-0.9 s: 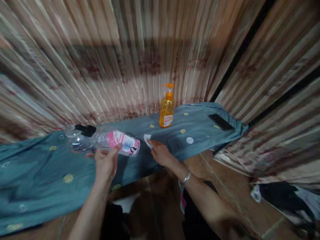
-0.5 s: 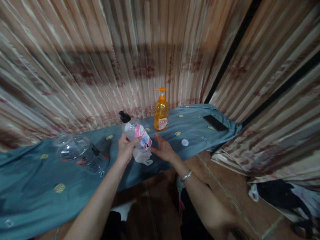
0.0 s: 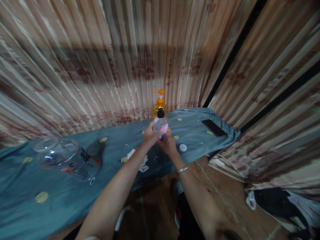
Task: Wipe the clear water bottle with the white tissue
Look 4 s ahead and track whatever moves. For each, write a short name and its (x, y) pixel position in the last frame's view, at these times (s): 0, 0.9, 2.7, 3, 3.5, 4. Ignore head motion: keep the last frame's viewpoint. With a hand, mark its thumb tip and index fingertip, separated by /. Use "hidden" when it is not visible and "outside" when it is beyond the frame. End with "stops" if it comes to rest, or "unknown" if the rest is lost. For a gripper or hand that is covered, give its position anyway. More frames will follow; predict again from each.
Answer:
small clear bottle with pink label and black cap: (161, 127) (158, 131) (84, 154) stops
large clear water bottle: (70, 159) (70, 159) (74, 160) (74, 164) (77, 167) (76, 166)
white bottle cap: (183, 148) (183, 148) (155, 146) (65, 154) (46, 163) (56, 159)
left hand: (164, 132)/(159, 123) (143, 162)/(135, 147) (93, 165)/(67, 151) (91, 168)/(66, 154) (93, 171)/(71, 156) (94, 171)/(70, 156)
right hand: (156, 139)/(165, 127) (160, 140)/(172, 129) (156, 148)/(155, 143) (82, 157)/(83, 143) (77, 160)/(63, 157) (74, 157)/(85, 151)

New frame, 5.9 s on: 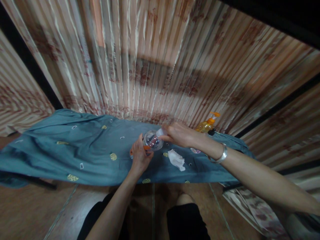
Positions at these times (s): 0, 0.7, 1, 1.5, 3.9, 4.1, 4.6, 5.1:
large clear water bottle: (149, 143) (150, 143) (150, 141) (154, 143) (167, 147) (162, 147) (162, 153) (163, 153)
white tissue: (176, 159) (176, 159) (176, 159) (172, 154) (179, 135) (174, 136) (169, 139) (175, 149)
white bottle cap: (160, 133) (161, 133) (160, 132) (156, 126) (164, 128) (159, 128) (157, 125) (157, 123)
left hand: (150, 151)/(142, 134) (150, 151)/(143, 134) (151, 150)/(141, 133) (160, 150)/(147, 135) (171, 152)/(159, 135) (169, 151)/(155, 135) (161, 146)/(157, 140) (162, 143)/(156, 139)
right hand: (159, 138)/(163, 134) (160, 138)/(160, 132) (159, 134)/(160, 127) (175, 163)/(171, 155) (178, 145)/(174, 133) (174, 147)/(170, 136) (170, 151)/(165, 141) (172, 147)/(166, 140)

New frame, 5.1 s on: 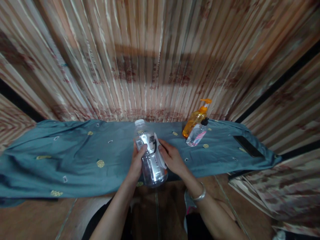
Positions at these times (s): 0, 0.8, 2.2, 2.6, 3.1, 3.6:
large clear water bottle: (150, 155) (155, 155) (156, 153) (152, 149) (157, 152) (157, 154)
white tissue: (159, 150) (162, 145) (162, 148) (163, 151) (166, 150) (162, 148)
white bottle cap: (139, 123) (144, 124) (147, 124) (142, 120) (147, 121) (147, 126)
left hand: (146, 144)/(142, 139) (153, 149)/(150, 146) (155, 148)/(151, 144) (152, 146)/(149, 143) (153, 149)/(151, 147) (159, 151)/(154, 147)
right hand: (159, 147)/(153, 140) (162, 142)/(157, 134) (161, 148)/(158, 136) (162, 146)/(155, 140) (165, 142)/(159, 136) (161, 146)/(158, 136)

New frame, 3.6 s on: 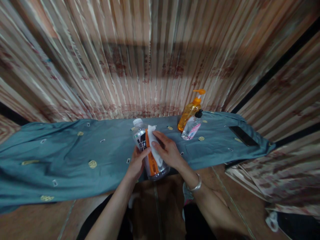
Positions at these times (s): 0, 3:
large clear water bottle: (150, 151) (132, 138)
white tissue: (154, 144) (174, 148)
white bottle cap: (138, 122) (128, 120)
left hand: (151, 147)/(147, 143) (145, 149)/(122, 134)
right hand: (153, 143)/(150, 133) (192, 139)/(193, 146)

